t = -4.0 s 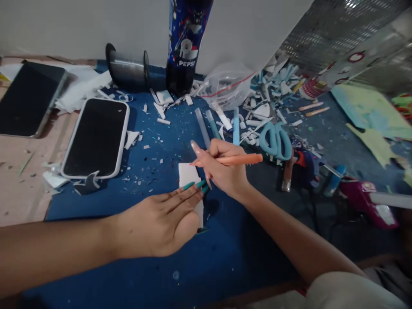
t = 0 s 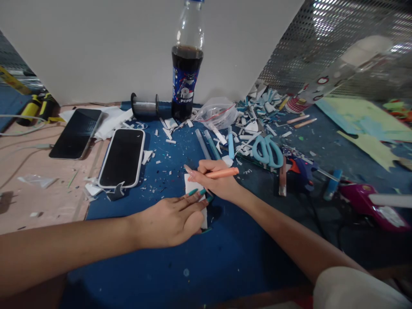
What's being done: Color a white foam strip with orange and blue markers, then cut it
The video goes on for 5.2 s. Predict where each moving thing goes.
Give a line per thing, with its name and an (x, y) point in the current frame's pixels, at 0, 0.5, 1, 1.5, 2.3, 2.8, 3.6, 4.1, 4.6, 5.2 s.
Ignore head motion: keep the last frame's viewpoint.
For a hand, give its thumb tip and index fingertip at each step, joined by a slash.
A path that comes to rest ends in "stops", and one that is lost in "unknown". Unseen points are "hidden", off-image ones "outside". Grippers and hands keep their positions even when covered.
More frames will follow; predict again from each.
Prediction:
orange marker: (214, 175) (213, 176) (219, 171) (220, 171) (222, 172) (219, 171) (221, 172) (221, 174) (223, 170) (216, 174)
left hand: (202, 225)/(198, 216) (203, 226)/(195, 217) (201, 227)/(196, 216) (202, 228)/(195, 217) (202, 227)/(194, 218) (204, 231)/(196, 219) stops
right hand: (191, 174)/(210, 180) (189, 178)/(210, 182) (195, 166)/(211, 178) (195, 167)/(214, 177) (198, 171)/(216, 180) (194, 166)/(210, 177) (197, 167)/(215, 178) (198, 171)/(216, 180) (199, 161)/(216, 176) (192, 168)/(210, 180)

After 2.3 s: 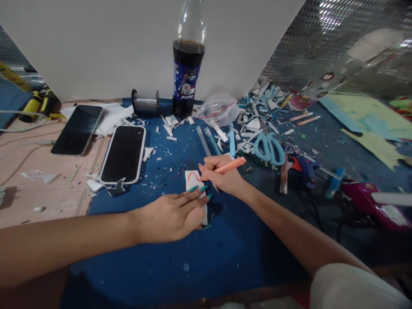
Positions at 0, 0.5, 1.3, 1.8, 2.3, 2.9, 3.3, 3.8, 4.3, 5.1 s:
orange marker: (223, 169) (220, 168) (222, 169) (222, 171) (224, 167) (217, 171) (215, 173) (213, 175) (211, 175) (217, 174)
right hand: (198, 168)/(217, 177) (195, 163)/(211, 174) (198, 164)/(215, 175) (199, 168)/(216, 177) (200, 158)/(217, 173) (193, 165)/(211, 177) (189, 169)/(209, 178) (188, 174)/(207, 180) (188, 176)/(209, 181) (191, 173)/(214, 180)

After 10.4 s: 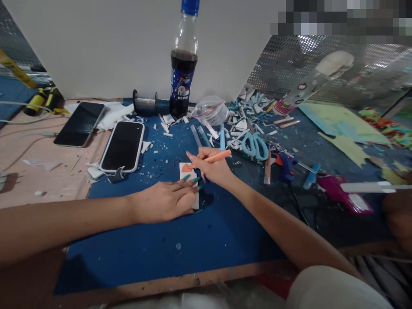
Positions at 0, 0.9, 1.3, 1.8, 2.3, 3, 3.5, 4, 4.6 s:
right hand: (189, 156)/(206, 165) (192, 149)/(206, 164) (189, 151)/(203, 166) (190, 151)/(203, 166) (188, 152)/(203, 166) (185, 156)/(201, 168) (183, 157)/(200, 169) (182, 160)/(199, 170) (186, 157)/(203, 169)

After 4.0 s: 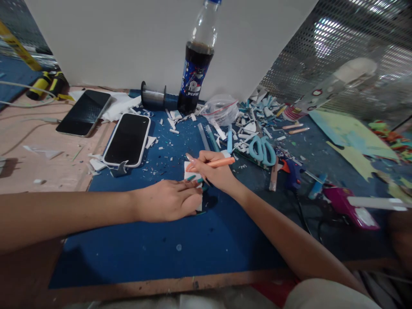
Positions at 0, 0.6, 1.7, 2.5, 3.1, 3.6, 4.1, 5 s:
orange marker: (212, 164) (216, 163) (218, 161) (216, 163) (219, 162) stops
right hand: (190, 160)/(206, 171) (193, 156)/(210, 171) (198, 152)/(211, 167) (195, 155)/(210, 168) (197, 155)/(212, 169) (198, 156)/(213, 169) (200, 156)/(215, 169) (201, 154)/(216, 168)

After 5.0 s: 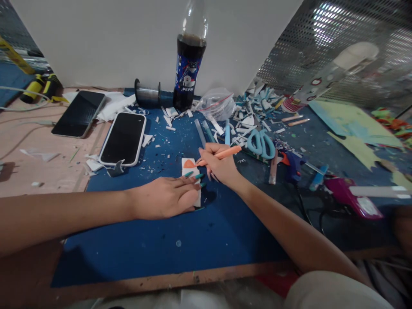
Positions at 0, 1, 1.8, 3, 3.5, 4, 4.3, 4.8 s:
orange marker: (218, 156) (218, 157) (218, 155) (209, 159) (210, 159) (212, 159) (214, 159) (217, 158)
right hand: (198, 149)/(213, 163) (198, 151)/(214, 163) (197, 147)/(213, 162) (188, 157)/(202, 165) (188, 157)/(204, 166) (190, 156)/(207, 166) (192, 155)/(208, 166) (195, 154)/(212, 165)

